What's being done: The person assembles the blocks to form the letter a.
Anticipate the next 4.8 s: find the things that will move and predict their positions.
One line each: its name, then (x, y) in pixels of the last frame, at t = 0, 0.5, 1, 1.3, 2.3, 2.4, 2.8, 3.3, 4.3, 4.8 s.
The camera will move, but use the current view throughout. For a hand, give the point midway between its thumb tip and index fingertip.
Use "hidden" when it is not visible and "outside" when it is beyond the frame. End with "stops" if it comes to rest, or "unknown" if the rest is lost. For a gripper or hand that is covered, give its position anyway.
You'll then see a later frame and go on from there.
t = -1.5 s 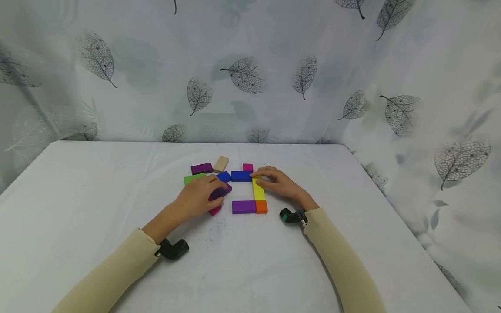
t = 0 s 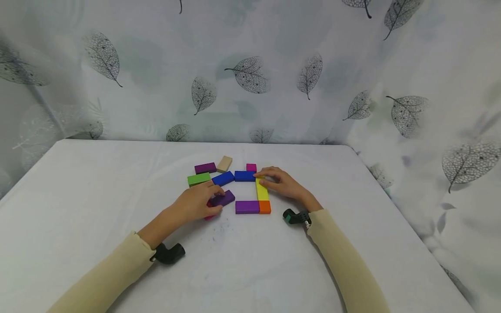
dark violet block: (223, 199) (220, 203) (220, 206) stops
left hand: (224, 203) (220, 207) (221, 209) (222, 210) (223, 213) (223, 213) (222, 212) (213, 210) (205, 211) (205, 212)

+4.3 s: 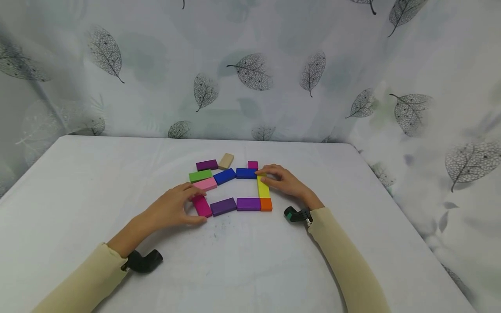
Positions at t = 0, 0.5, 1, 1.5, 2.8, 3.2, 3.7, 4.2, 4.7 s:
long magenta block: (202, 206) (203, 207) (201, 211) (202, 219) (208, 232) stops
left hand: (207, 208) (207, 209) (205, 212) (206, 221) (212, 235) (214, 233) (214, 233) (212, 218) (211, 198)

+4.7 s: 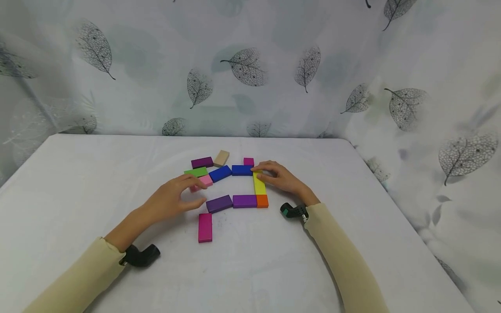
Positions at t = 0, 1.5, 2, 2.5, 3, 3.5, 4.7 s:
light pink block: (204, 182) (200, 184) (200, 186) (200, 187) (202, 190) (207, 195) (217, 217)
left hand: (206, 196) (198, 189) (197, 190) (198, 191) (200, 193) (204, 199) (214, 220)

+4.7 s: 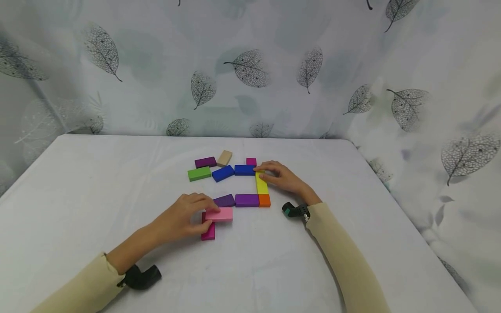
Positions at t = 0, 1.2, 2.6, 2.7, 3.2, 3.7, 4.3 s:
light pink block: (219, 215) (228, 240) (227, 247) stops
left hand: (216, 219) (224, 242) (224, 249) (224, 249) (226, 248) (221, 233) (219, 212)

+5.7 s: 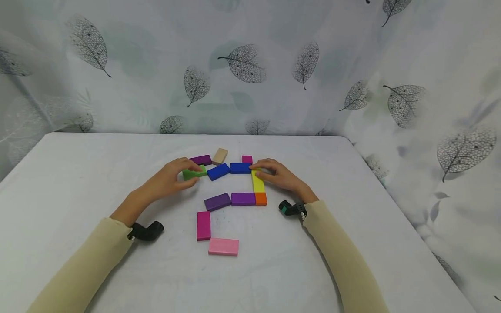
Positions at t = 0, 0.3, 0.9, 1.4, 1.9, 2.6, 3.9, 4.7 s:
green block: (194, 173) (194, 172) (195, 173) (196, 174) (196, 175) (202, 176) (225, 184) (243, 191)
left hand: (201, 177) (199, 175) (197, 175) (197, 176) (199, 176) (205, 178) (226, 187) (244, 194)

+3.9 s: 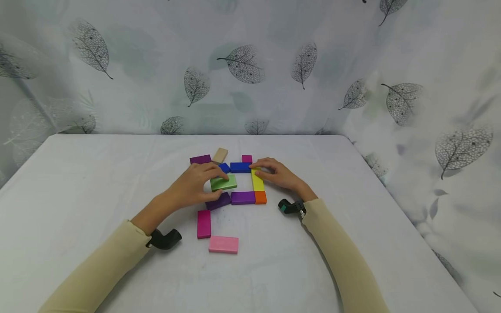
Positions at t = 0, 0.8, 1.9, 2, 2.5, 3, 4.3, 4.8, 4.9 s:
green block: (224, 183) (241, 189) (260, 202) (259, 202) (255, 210) (256, 218) (262, 217) (258, 221) (259, 221)
left hand: (226, 186) (243, 193) (262, 206) (261, 206) (259, 215) (253, 224) (261, 225) stops

